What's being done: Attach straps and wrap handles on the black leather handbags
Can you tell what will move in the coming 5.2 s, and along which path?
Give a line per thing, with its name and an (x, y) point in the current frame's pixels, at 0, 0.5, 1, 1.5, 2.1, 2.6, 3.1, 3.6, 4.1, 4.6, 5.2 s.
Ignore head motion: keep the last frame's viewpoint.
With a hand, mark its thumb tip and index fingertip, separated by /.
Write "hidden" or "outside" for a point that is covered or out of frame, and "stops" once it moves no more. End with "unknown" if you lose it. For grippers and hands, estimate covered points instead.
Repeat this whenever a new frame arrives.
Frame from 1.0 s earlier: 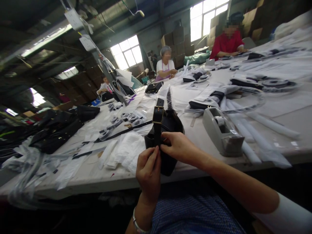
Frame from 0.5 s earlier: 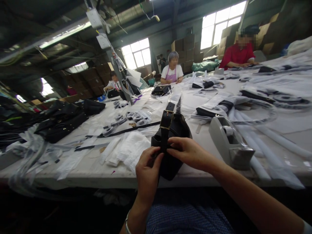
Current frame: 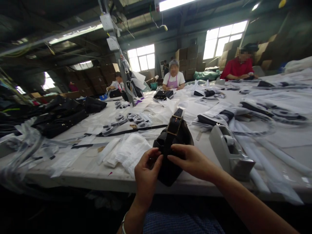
black leather handbag: (174, 148) (170, 148) (169, 148) (169, 147) (169, 146) (169, 146) (170, 148) (170, 147) (170, 146) (179, 153) (182, 163)
left hand: (162, 156)/(158, 150) (161, 160)/(161, 157) (160, 157)/(161, 155) (161, 157)/(157, 153) (162, 159)/(158, 160) (161, 160)/(158, 160) (162, 160)/(157, 162) (163, 161)/(159, 162) (163, 154)/(158, 145) (160, 128)/(169, 131) (188, 127)/(185, 127)
right hand: (169, 157)/(167, 158) (165, 153)/(169, 158) (164, 154)/(166, 157) (165, 155)/(166, 156) (166, 158)/(167, 159) (167, 159)/(169, 160) (168, 162)/(166, 161) (168, 162)/(167, 160) (165, 146)/(163, 149) (199, 123)/(185, 121) (196, 114)/(184, 122)

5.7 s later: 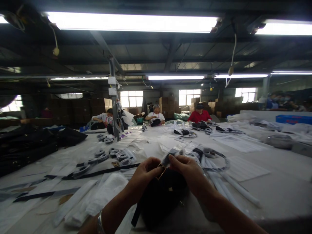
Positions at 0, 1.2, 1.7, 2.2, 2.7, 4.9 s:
black leather handbag: (162, 195) (161, 191) (165, 190) (168, 193) (171, 191) (167, 169)
left hand: (164, 167)/(163, 164) (161, 147)/(167, 153) (160, 161)/(165, 164) (165, 165)/(166, 166) (161, 161)/(164, 160) (160, 138)/(162, 139)
right hand: (169, 156)/(168, 166) (150, 173)/(147, 173) (157, 168)/(154, 174) (158, 179)/(156, 181) (173, 139)/(167, 143) (183, 161)/(183, 166)

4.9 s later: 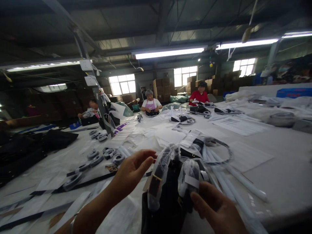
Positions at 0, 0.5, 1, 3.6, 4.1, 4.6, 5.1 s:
black leather handbag: (167, 201) (169, 209) (169, 217) hidden (153, 200) (170, 195) (167, 196)
coiled strap in plastic wrap: (188, 182) (170, 167) (170, 168) hidden (147, 160) (161, 160) (158, 161)
white paper band: hidden hidden hidden hidden (177, 163) (173, 172) (166, 166)
left hand: (154, 158)/(157, 154) (167, 170)/(167, 164) (168, 171)/(166, 167) unknown
right hand: (190, 191)/(188, 190) (165, 177)/(162, 171) (169, 173)/(164, 168) unknown

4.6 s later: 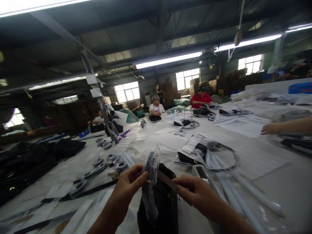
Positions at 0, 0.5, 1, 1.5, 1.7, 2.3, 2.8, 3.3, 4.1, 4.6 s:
black leather handbag: (160, 205) (157, 206) (151, 209) (148, 214) stops
coiled strap in plastic wrap: (153, 168) (149, 170) (150, 172) (151, 174) (151, 175) (150, 175) (148, 175) (149, 177) stops
white paper band: (167, 181) (160, 174) hidden hidden hidden (157, 181) (154, 179) (148, 186) (148, 192) (147, 191)
left hand: (151, 171)/(153, 168) (147, 175)/(149, 170) (149, 178)/(153, 171) (149, 184)/(153, 174) (149, 184)/(135, 164) (147, 188)/(148, 176) (146, 184)/(145, 174) (147, 190)/(145, 179) (145, 189)/(146, 185) (144, 199)/(147, 193)
right hand: (172, 185)/(168, 190) (165, 174)/(163, 179) (155, 174)/(149, 180) (149, 178)/(149, 175) (150, 181)/(150, 178) (150, 185)/(150, 181) (157, 177)/(151, 178) (150, 188)/(150, 184) (149, 191)/(150, 191) (148, 190)/(153, 193)

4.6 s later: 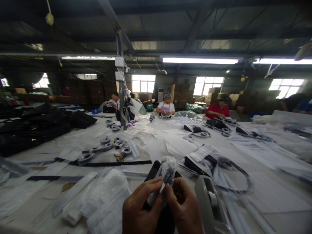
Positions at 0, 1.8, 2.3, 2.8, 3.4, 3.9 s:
black leather handbag: (163, 208) hidden hidden (168, 196) (163, 200) (167, 203)
coiled strap in plastic wrap: (167, 174) hidden hidden (168, 179) (170, 180) (168, 177)
white paper band: (162, 185) hidden hidden (167, 190) (168, 191) (165, 186)
piece of clear tape: hidden (223, 210) (230, 232) (198, 219) (172, 194) hidden
right hand: (165, 184)/(165, 189) (231, 216)/(225, 222) outside (197, 220)/(196, 233) (169, 190)/(179, 208) (180, 189)/(183, 173)

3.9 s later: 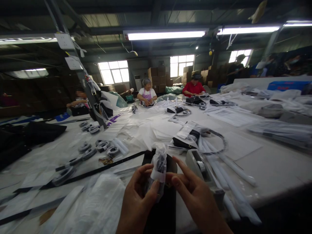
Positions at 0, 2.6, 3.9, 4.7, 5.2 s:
black leather handbag: (161, 200) (145, 188) (159, 191) stops
coiled strap in plastic wrap: (159, 166) (158, 144) stops
white paper band: (158, 175) (157, 150) stops
brown hang tag with string: hidden (105, 170) (157, 161) (172, 184) (166, 192)
left hand: (161, 178)/(154, 167) (119, 138)/(120, 142) (163, 170)/(158, 150) (143, 165)/(144, 157) (141, 184)/(139, 166)
right hand: (172, 176)/(173, 157) (157, 171)/(151, 162) (161, 157)/(156, 157) (165, 187)/(163, 170) (173, 209)/(167, 182)

